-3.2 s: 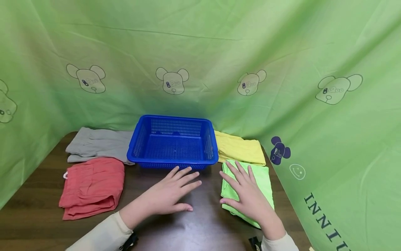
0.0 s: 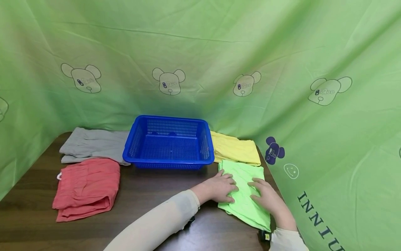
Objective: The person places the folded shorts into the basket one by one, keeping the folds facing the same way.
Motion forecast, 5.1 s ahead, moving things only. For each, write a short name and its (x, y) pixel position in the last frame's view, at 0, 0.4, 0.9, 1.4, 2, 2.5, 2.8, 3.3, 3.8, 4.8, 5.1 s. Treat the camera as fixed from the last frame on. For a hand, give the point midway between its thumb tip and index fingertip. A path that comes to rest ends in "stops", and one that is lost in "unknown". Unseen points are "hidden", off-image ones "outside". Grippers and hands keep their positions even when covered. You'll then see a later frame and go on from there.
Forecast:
neon green folded shorts: (244, 192) (244, 193) (242, 194) (239, 194) (236, 195) (231, 197) (229, 197) (225, 198) (220, 200) (209, 203) (205, 204)
left hand: (241, 198) (241, 198) (239, 198) (237, 199) (231, 199) (227, 200) (224, 201) (220, 203) (215, 205) (203, 208) (199, 210)
right hand: (255, 191) (254, 192) (253, 193) (251, 195) (247, 197) (243, 198) (240, 199) (236, 200) (232, 201) (220, 204) (216, 205)

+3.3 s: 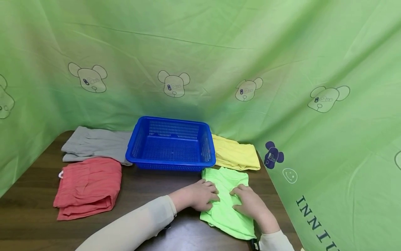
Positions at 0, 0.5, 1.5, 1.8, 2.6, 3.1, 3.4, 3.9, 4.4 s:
neon green folded shorts: (227, 200) (222, 202) (210, 203) (207, 205) (196, 206) (189, 207) (186, 207) (181, 205) (175, 204)
left hand: (220, 205) (215, 208) (204, 210) (200, 212) (189, 214) (182, 215) (178, 214) (173, 213) (167, 212)
right hand: (237, 203) (232, 204) (220, 206) (217, 207) (207, 208) (200, 208) (196, 208) (191, 207) (185, 206)

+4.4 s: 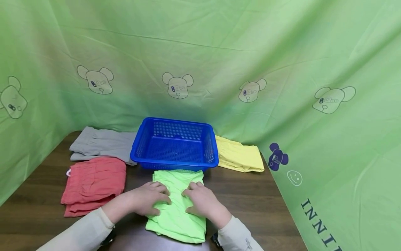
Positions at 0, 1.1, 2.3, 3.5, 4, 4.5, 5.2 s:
left hand: (169, 211) (170, 201) (160, 184) (158, 193) (163, 193) (164, 194) (166, 188)
right hand: (188, 206) (192, 200) (203, 198) (202, 201) (201, 197) stops

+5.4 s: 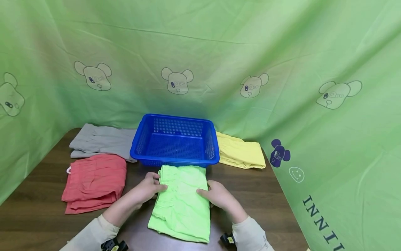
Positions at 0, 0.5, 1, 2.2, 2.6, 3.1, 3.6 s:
neon green folded shorts: (181, 202) (181, 200) (182, 200) (183, 198) (183, 195) (181, 191) (182, 184)
left hand: (165, 183) (166, 185) (169, 184) (169, 186) (172, 182) (168, 176) (167, 171)
right hand: (203, 192) (201, 191) (201, 191) (203, 186) (203, 185) (205, 179) (208, 172)

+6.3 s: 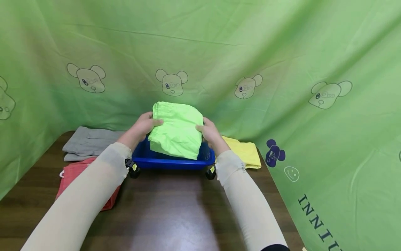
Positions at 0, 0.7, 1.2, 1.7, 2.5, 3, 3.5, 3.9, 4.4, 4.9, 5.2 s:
neon green folded shorts: (177, 130) (175, 135) (175, 138) (174, 140) (174, 141) (173, 142) stops
left hand: (165, 118) (161, 124) (160, 128) (160, 131) (160, 134) (159, 135) (158, 137) (156, 139) (155, 145) stops
right hand: (199, 122) (197, 128) (196, 132) (197, 135) (198, 138) (197, 140) (196, 143) (196, 147) (198, 148) (198, 148) (199, 145)

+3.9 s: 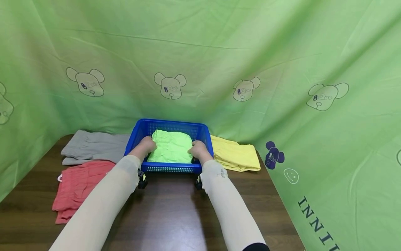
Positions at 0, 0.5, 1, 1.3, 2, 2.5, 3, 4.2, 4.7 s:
left hand: (155, 142) (154, 149) (155, 150) (153, 148) (159, 142) (162, 144) (157, 151) (126, 171) (103, 176)
right hand: (195, 150) (196, 151) (197, 151) (198, 147) (194, 142) (193, 146) (191, 149) (174, 172) (154, 175)

